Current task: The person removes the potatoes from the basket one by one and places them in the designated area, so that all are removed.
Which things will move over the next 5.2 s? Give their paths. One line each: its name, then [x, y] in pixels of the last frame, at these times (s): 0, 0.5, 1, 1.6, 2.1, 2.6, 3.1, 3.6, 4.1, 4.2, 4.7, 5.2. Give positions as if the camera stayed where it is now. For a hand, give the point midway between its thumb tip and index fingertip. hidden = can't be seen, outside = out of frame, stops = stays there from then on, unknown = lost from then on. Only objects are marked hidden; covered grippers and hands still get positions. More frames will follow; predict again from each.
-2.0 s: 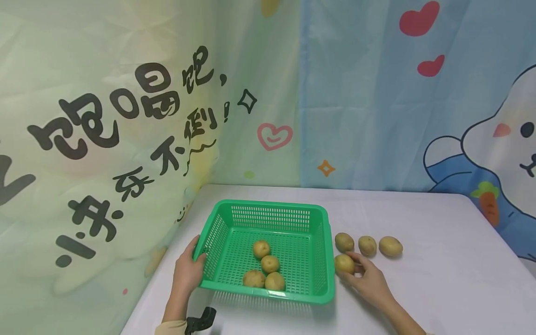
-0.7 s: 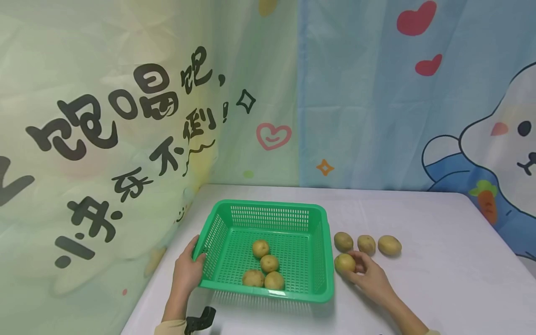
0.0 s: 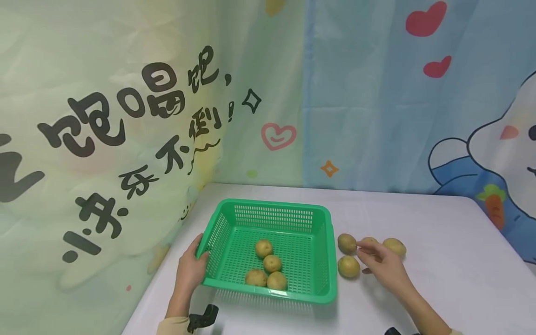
yellow potato: [264, 248] [264, 248] [264, 248] [264, 248] [264, 248] [264, 248] [262, 248] [261, 238] [270, 227] [275, 227] [292, 238] [319, 252]
right hand: [360, 244] [314, 247] [288, 230] [280, 226] [271, 228] [266, 239] [264, 247] [261, 237] [271, 227] [275, 225] [293, 236] [318, 247]

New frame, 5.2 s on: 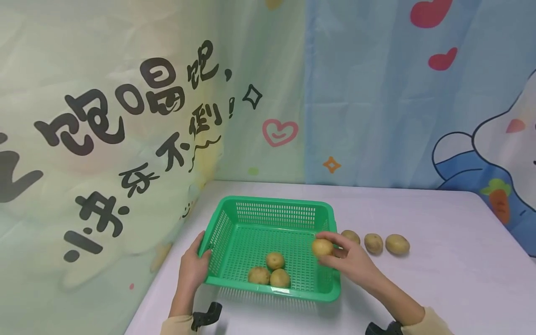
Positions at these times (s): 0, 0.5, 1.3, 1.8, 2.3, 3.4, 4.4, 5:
yellow potato: [322, 248] [357, 258] [378, 271] [377, 270] stops
right hand: [322, 244] [356, 251] [375, 264] [375, 264] [374, 261] [384, 256] [324, 255] [289, 267]

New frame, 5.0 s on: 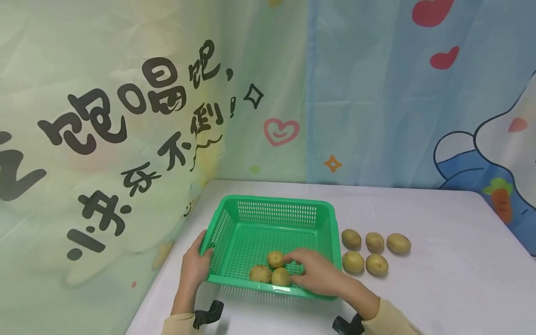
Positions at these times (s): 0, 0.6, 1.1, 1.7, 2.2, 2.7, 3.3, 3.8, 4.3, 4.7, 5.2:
yellow potato: [281, 277] [281, 277] [280, 278] [282, 280] [287, 279] [288, 276] [286, 268] [301, 251] [331, 246] [365, 251] [400, 258]
left hand: [217, 236] [216, 236] [216, 237] [215, 237] [215, 238] [215, 238] [216, 236] [217, 236] [218, 234] [222, 228] [224, 222]
right hand: [290, 266] [280, 266] [281, 273] [282, 276] [287, 278] [288, 276] [285, 264] [299, 244] [329, 239] [363, 241] [397, 247]

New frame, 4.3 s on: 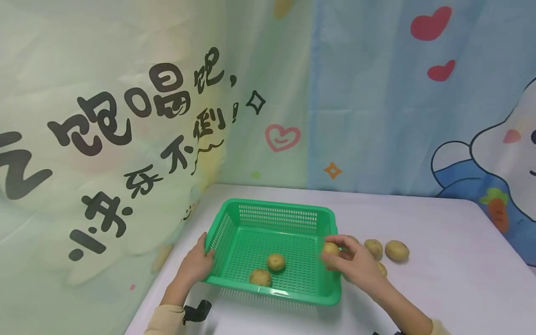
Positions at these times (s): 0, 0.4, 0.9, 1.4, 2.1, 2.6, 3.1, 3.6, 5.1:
yellow potato: [331, 251] [364, 257] [399, 264] [408, 277] [405, 277] [404, 277] [400, 275] stops
left hand: [217, 238] [222, 232] [224, 226] stops
right hand: [329, 244] [362, 246] [395, 254] [404, 267] [403, 271] [401, 271] [405, 271] [410, 256] [275, 255]

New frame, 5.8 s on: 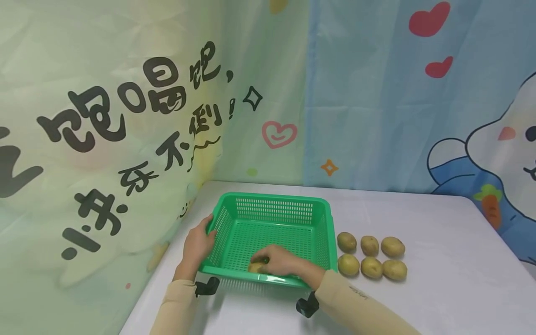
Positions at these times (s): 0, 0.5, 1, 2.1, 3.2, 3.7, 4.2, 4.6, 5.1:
yellow potato: [258, 268] [258, 267] [261, 265] [292, 256] [357, 287] [357, 295] stops
right hand: [262, 263] [266, 265] [266, 264] [294, 251] [360, 279] [357, 289] [361, 289] [368, 286] [375, 271]

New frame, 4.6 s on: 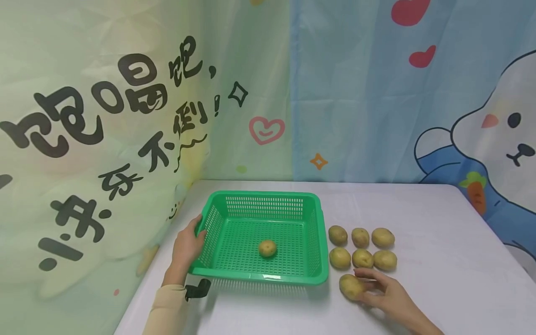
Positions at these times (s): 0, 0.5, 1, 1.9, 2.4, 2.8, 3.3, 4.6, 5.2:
yellow potato: [267, 248] [267, 248] [267, 248] [267, 248] [267, 248] [267, 248] [267, 248] [271, 245] [276, 240]
right hand: [359, 278] [366, 263] [330, 241] [284, 223] [275, 221] [274, 221] [270, 228] [275, 243] [277, 239]

